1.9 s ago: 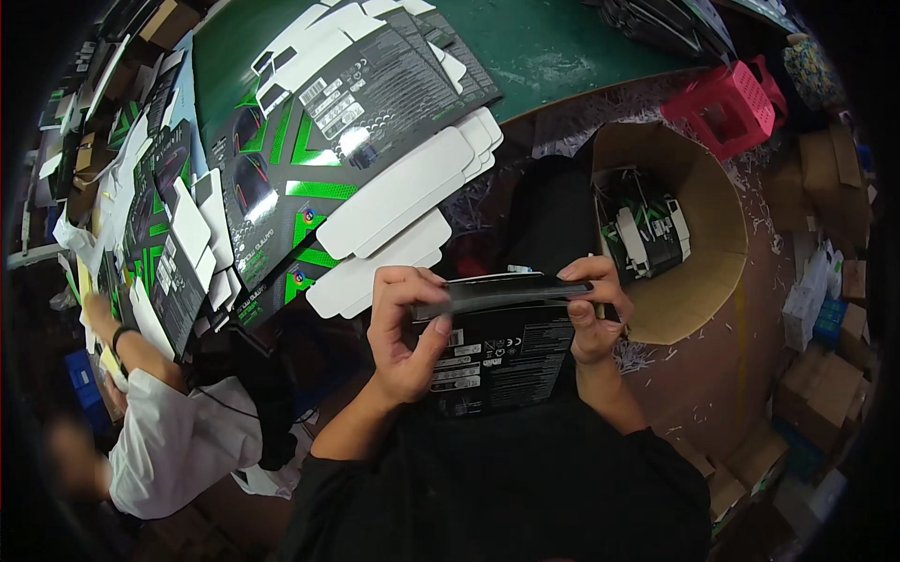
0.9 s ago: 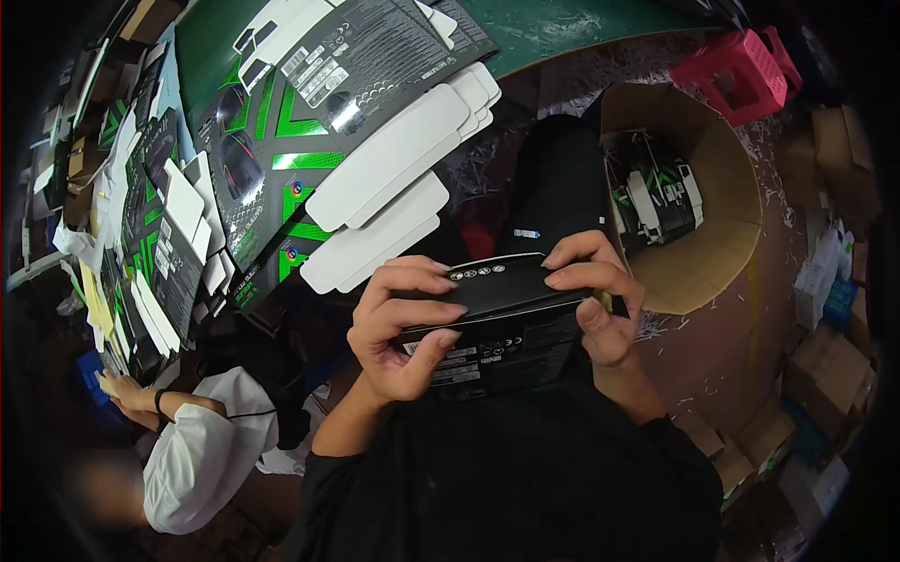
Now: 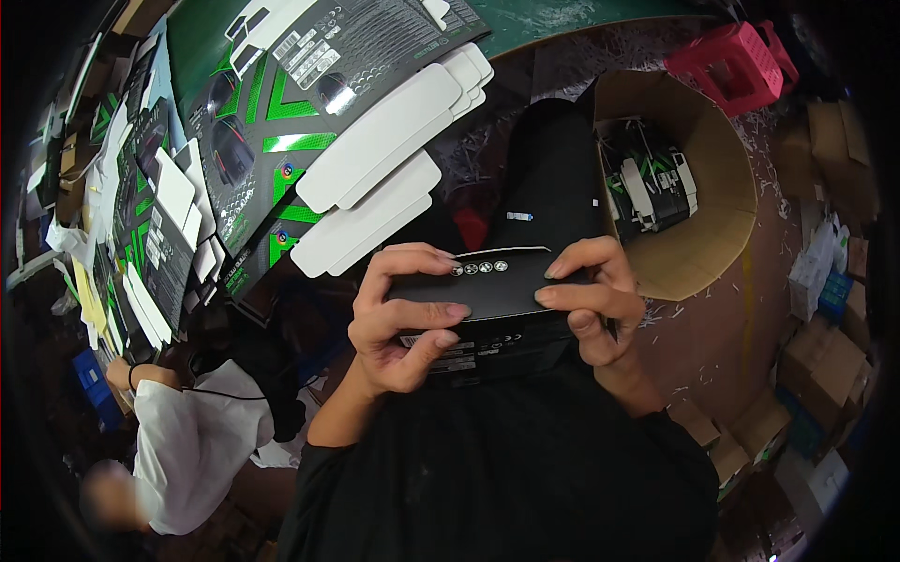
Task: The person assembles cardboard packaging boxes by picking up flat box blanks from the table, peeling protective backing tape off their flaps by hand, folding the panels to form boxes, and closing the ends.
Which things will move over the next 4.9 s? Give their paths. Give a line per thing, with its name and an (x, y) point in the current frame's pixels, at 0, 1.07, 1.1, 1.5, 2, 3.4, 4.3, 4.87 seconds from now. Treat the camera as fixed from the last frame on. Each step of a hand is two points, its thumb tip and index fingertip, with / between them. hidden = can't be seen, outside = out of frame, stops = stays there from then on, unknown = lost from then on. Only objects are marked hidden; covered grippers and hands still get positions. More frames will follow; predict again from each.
black and green cardboard box: (492, 312) outside stops
black and green cardboard box: (316, 96) (325, 103) (324, 103) (312, 101) (311, 32) (271, 164) (355, 214) (343, 208)
small yellow and black cutter: hidden (633, 235) (629, 234) hidden hidden hidden (523, 204) (626, 122)
left hand: (459, 334)/(457, 310) (274, 26)/(213, 34) (278, 43)/(221, 44) (258, 83)/(215, 79) (224, 54)/(205, 41) (265, 105)/(299, 133) (461, 215)/(450, 255) (488, 238)/(462, 263)
right hand: (571, 321)/(544, 292) (641, 195)/(609, 198) (635, 195)/(603, 199) (581, 192)/(563, 198) (621, 159)/(616, 160) (702, 127)/(697, 116) (511, 185)/(590, 199) (574, 91)/(608, 97)

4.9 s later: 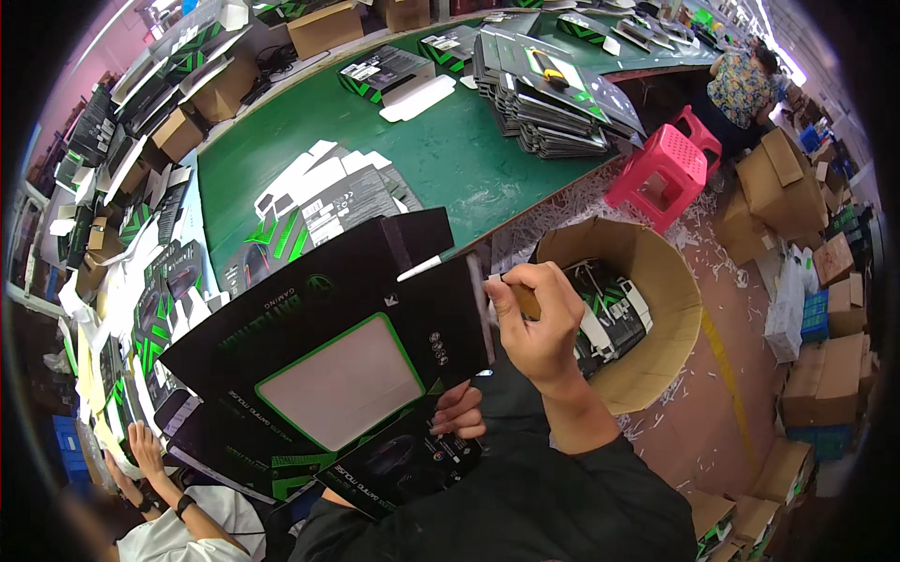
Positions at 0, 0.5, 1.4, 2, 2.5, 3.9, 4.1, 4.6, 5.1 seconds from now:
black and green cardboard box: (345, 368) (345, 373) (317, 273) (441, 349) (473, 329) (451, 380) (471, 416) (454, 438) (449, 440)
small yellow and black cutter: (522, 298) (534, 307) hidden hidden hidden hidden hidden (529, 404) (530, 411)
left hand: (450, 388)/(433, 407) (444, 400)/(435, 410) (225, 254)/(237, 273) (381, 317)/(356, 330) (441, 423)/(426, 369) (401, 388)/(340, 327) (427, 391)/(427, 370) (418, 439)/(405, 405) (388, 441)/(419, 423)
right hand: (488, 285)/(508, 285) (502, 288)/(522, 289) (505, 314)/(548, 266) (444, 368)/(478, 313) (461, 418)/(495, 379) (492, 390)/(504, 329) (516, 373)/(517, 369) (502, 415)/(497, 386) (497, 404)/(481, 396)

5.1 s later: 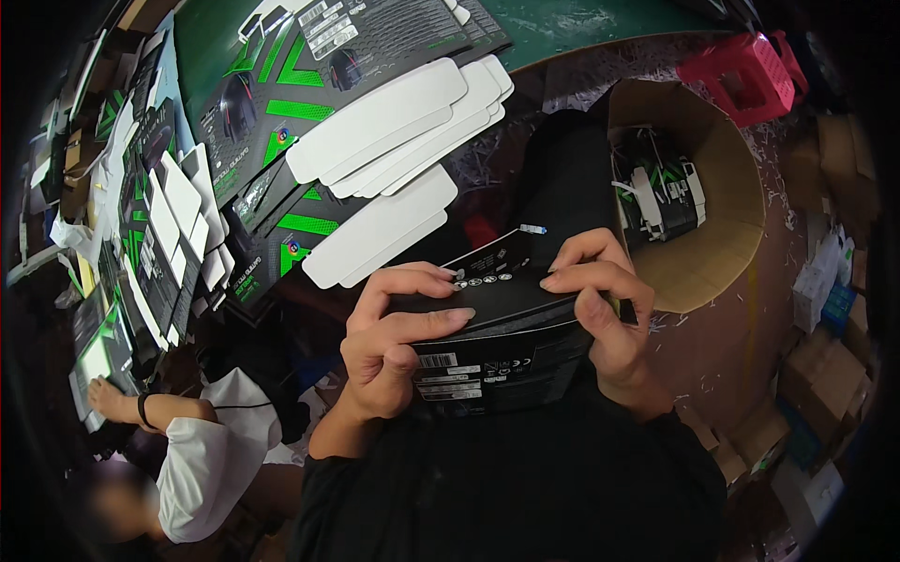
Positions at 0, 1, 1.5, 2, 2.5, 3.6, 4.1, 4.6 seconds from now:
black and green cardboard box: (495, 340) (492, 338) outside hidden hidden hidden hidden hidden
black and green cardboard box: (321, 77) (321, 77) (321, 77) (320, 72) (414, 306) (383, 239) (400, 239) (390, 249)
small yellow and black cutter: (617, 324) (614, 342) (696, 270) hidden hidden (718, 126) hidden hidden
left hand: (413, 354)/(458, 315) (449, 378)/(428, 329) outside (299, 64)/(251, 66) (463, 247)/(444, 191) (507, 226)/(496, 264) (523, 250)/(506, 286) (526, 254)/(508, 287)
right hand: (574, 303)/(551, 284) (561, 339)/(550, 313) (702, 240)/(672, 202) (618, 232)/(599, 226) (586, 190)/(619, 183) (678, 53)/(700, 63) (548, 210)/(625, 216) (630, 166)/(703, 183)

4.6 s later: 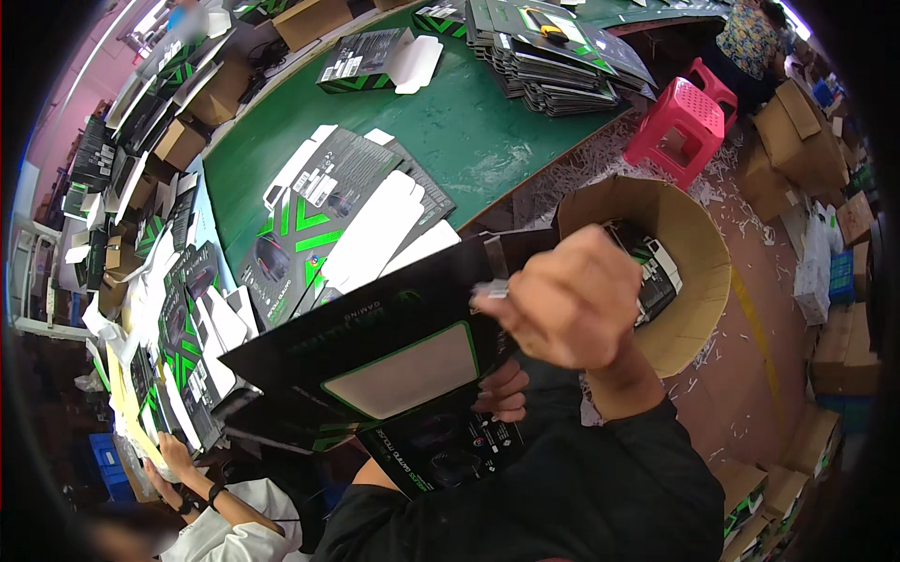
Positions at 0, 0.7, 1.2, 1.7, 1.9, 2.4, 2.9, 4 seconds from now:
black and green cardboard box: (387, 358) (382, 343) (285, 317) (420, 342) (430, 335) (460, 319) (468, 355) (452, 400)
small yellow and black cutter: hidden (561, 273) (543, 288) (526, 303) (519, 308) (624, 303) hidden (565, 368)
long white tape backing strip: hidden (513, 276) (471, 287) hidden hidden hidden hidden (530, 277)
left hand: (481, 353)/(475, 380) (471, 376)/(474, 391) (382, 330)/(383, 342) (406, 336)/(372, 316) (438, 340)/(354, 279) (452, 387)/(432, 359) (437, 387)/(424, 350) (431, 405)/(399, 370)
right hand: (493, 279)/(524, 272) (526, 259)/(547, 255) (510, 301)/(530, 299) (460, 320)/(476, 258) (471, 330)/(523, 305) (588, 290)/(608, 252) (518, 344)/(534, 331) (537, 374)/(558, 327)

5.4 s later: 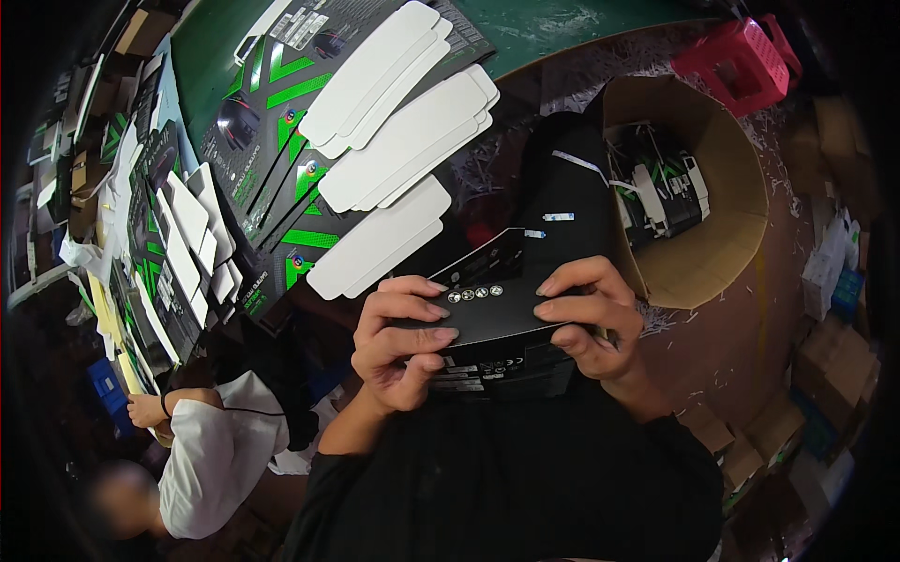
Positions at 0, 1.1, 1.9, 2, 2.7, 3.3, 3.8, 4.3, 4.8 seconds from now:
black and green cardboard box: (492, 337) outside stops
black and green cardboard box: (302, 77) (308, 91) (407, 334) (414, 336) (445, 343) (370, 220) (399, 238) (382, 261) (357, 219)
small yellow and black cutter: (605, 334) hidden hidden hidden hidden (674, 160) (677, 174) (679, 193) (668, 202)
left hand: (447, 369)/(444, 334) (287, 90)/(237, 85) (403, 290)/(384, 262) (414, 294)/(401, 263) (460, 324)/(452, 292) (456, 190)/(480, 211) (510, 268)/(494, 294) (513, 284)/(497, 307) (512, 296)/(499, 320)
right hand: (546, 343)/(540, 313) (619, 233)/(603, 233) (539, 259)/(573, 234) (535, 248)/(566, 230) (554, 322)/(579, 314) (633, 102)/(655, 110) (533, 154)/(610, 129) (592, 166)/(672, 151) (634, 202)/(675, 211)

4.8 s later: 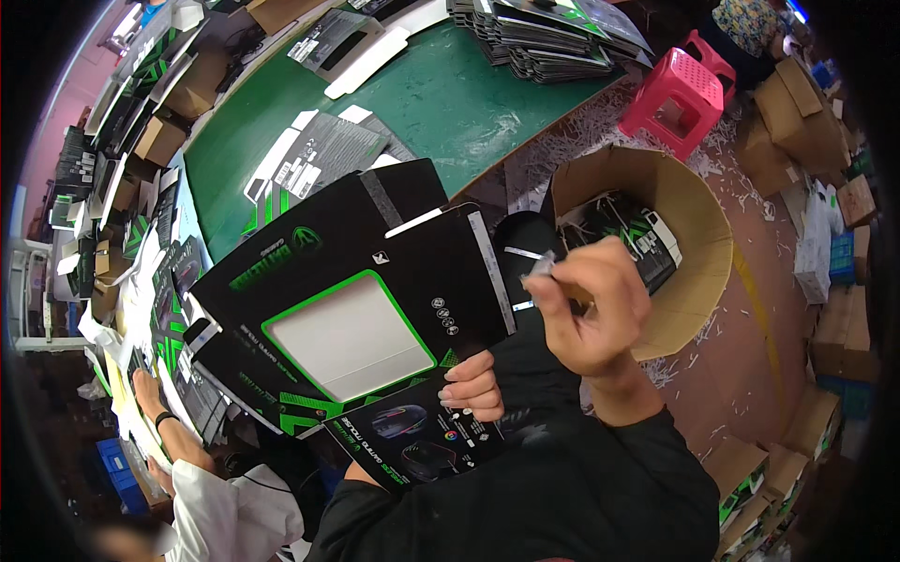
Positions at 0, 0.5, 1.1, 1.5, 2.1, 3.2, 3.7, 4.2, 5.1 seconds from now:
black and green cardboard box: (352, 326) (349, 356) (353, 354) (398, 273) (450, 326) (456, 393) (455, 391) (443, 394) (458, 389)
small yellow and black cutter: (541, 269) (552, 274) (576, 271) (586, 270) hidden hidden hidden (520, 336) (519, 285)
left hand: (476, 371)/(470, 393) (465, 368)/(458, 392) (457, 370)/(458, 389) (282, 282)/(296, 284) (467, 409)/(383, 330) (408, 394)/(368, 343) (411, 391)/(401, 371) (395, 383)/(386, 358) (413, 383)/(390, 334)
right hand: (528, 276)/(557, 273) (526, 270)/(553, 267) (513, 291)/(546, 283) (559, 286)/(585, 238) (449, 391)/(494, 356) (509, 363)/(510, 319) (513, 352)/(505, 323) (477, 349)/(474, 307) (476, 321)/(485, 301)

